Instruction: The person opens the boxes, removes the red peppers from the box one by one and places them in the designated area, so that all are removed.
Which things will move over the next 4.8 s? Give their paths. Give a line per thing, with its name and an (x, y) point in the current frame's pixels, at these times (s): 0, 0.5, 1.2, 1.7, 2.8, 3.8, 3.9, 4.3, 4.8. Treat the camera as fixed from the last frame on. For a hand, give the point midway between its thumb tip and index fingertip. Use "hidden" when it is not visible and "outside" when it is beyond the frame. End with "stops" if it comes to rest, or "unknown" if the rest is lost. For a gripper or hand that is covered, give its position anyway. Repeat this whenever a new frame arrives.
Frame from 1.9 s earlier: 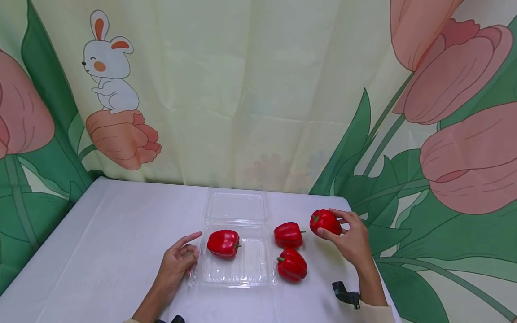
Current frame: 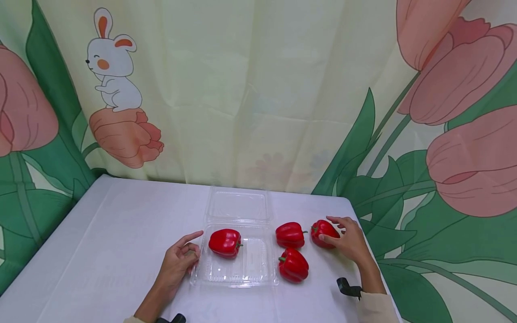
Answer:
right hand: (327, 228) (323, 221) (306, 220) (288, 223) (248, 232) (229, 239) (228, 240) (226, 241) (225, 243)

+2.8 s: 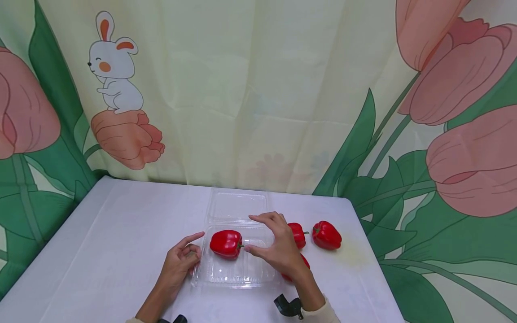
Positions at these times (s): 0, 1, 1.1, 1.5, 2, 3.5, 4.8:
red bell pepper: (226, 243) (226, 243) (226, 243) (226, 243) (224, 243) (241, 231) (270, 225)
right hand: (249, 233) (231, 240) (230, 240) (228, 242) (227, 244) (244, 231) (274, 226)

